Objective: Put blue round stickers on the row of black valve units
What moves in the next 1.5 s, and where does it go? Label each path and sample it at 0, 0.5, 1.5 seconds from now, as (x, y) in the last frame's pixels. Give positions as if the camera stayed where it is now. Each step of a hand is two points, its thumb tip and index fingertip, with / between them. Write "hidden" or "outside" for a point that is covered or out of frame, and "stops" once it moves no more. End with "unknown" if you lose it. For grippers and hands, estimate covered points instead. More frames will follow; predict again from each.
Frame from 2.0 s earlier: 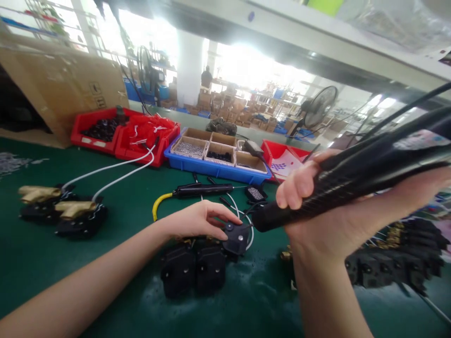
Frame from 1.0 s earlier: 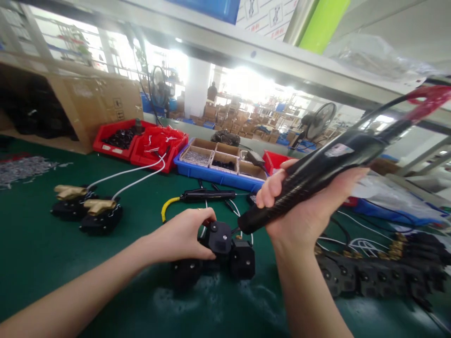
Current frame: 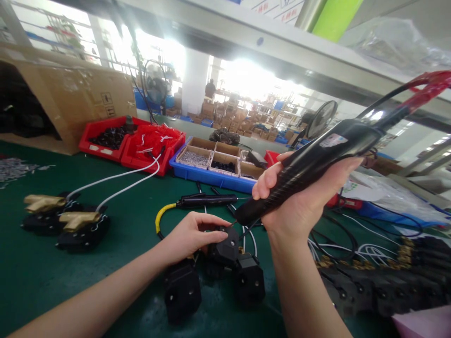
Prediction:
black electric screwdriver: (314, 167) (302, 166) (289, 167)
right hand: (368, 149)/(280, 164) (356, 151)/(268, 163) (338, 151)/(259, 161)

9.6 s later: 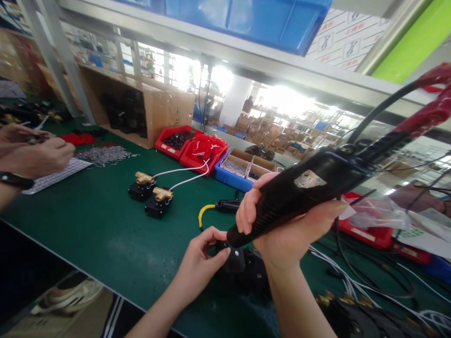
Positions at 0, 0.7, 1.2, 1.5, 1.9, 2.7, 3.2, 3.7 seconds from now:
black electric screwdriver: (296, 195) (302, 199) (391, 319) outside (374, 223) (353, 255) stops
black valve unit: (258, 277) (258, 277) (258, 277) (258, 277) (258, 277) (258, 277) (261, 289) (295, 303)
black valve unit: hidden hidden hidden (247, 266) (247, 266) (247, 266) (258, 286) (289, 303)
black valve unit: (233, 260) (233, 262) (227, 268) (224, 271) (220, 276) (225, 273) (243, 284) (269, 299)
right hand: (367, 200)/(257, 189) (374, 215)/(264, 203) (418, 323)/(297, 281) outside/(326, 327) (364, 237)/(361, 223) (300, 300)/(301, 244) (269, 301)/(262, 265) (297, 312)/(291, 280)

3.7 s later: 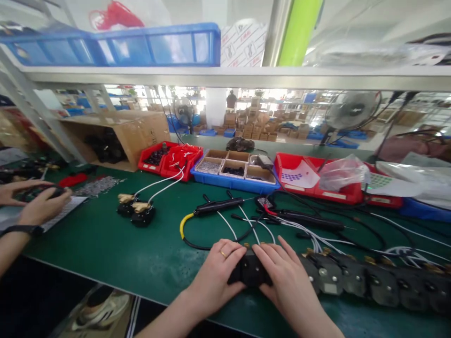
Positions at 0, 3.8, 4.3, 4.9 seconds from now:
white sheet of blue stickers: (298, 176) (360, 299) outside outside
left hand: (242, 279)/(249, 252) (246, 311)/(225, 280) outside outside
right hand: (262, 274)/(250, 250) outside/(448, 322) outside outside

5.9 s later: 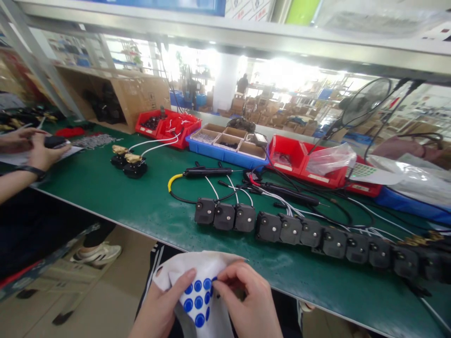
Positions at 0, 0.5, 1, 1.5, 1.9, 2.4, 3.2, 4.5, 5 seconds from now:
white sheet of blue stickers: (199, 295) (194, 273) (203, 273) (202, 273) (202, 273) (193, 270) (214, 281) (219, 276) (218, 270)
blue round sticker: (214, 281) (207, 214) (198, 207) stops
blue round sticker: hidden hidden hidden hidden hidden hidden (221, 250) (218, 213) (219, 210)
left hand: (197, 266)/(195, 253) (196, 231)/(191, 213) (200, 237)/(198, 210) (199, 237)/(198, 210) (199, 235)/(198, 210) (189, 235)/(190, 250) (209, 249)/(215, 228) (210, 249)/(214, 215) (212, 237)/(209, 252)
right hand: (218, 281)/(216, 289) (214, 214)/(213, 224) (203, 207)/(204, 216) (203, 208)/(204, 216) (204, 207)/(205, 216) (200, 261)/(196, 261) (226, 251)/(226, 256) (224, 212)/(222, 221) (245, 225)/(241, 228)

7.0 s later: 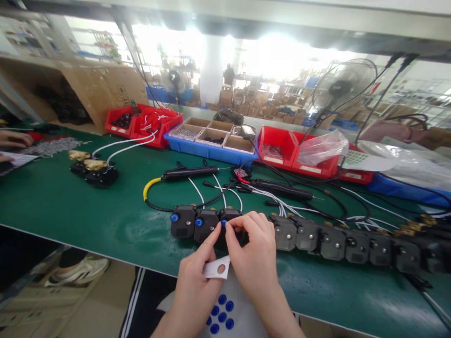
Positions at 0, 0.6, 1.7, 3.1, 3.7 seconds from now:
white sheet of blue stickers: (224, 310) (225, 303) (246, 288) (252, 310) (250, 298)
left hand: (218, 262)/(219, 225) (218, 257)/(223, 238) (243, 256)/(229, 260) (243, 267)/(245, 229) (244, 254)/(243, 265)
right hand: (230, 224)/(230, 234) (246, 222)/(243, 225) (268, 284)/(256, 289) (259, 227)/(259, 238) (284, 245)/(284, 254)

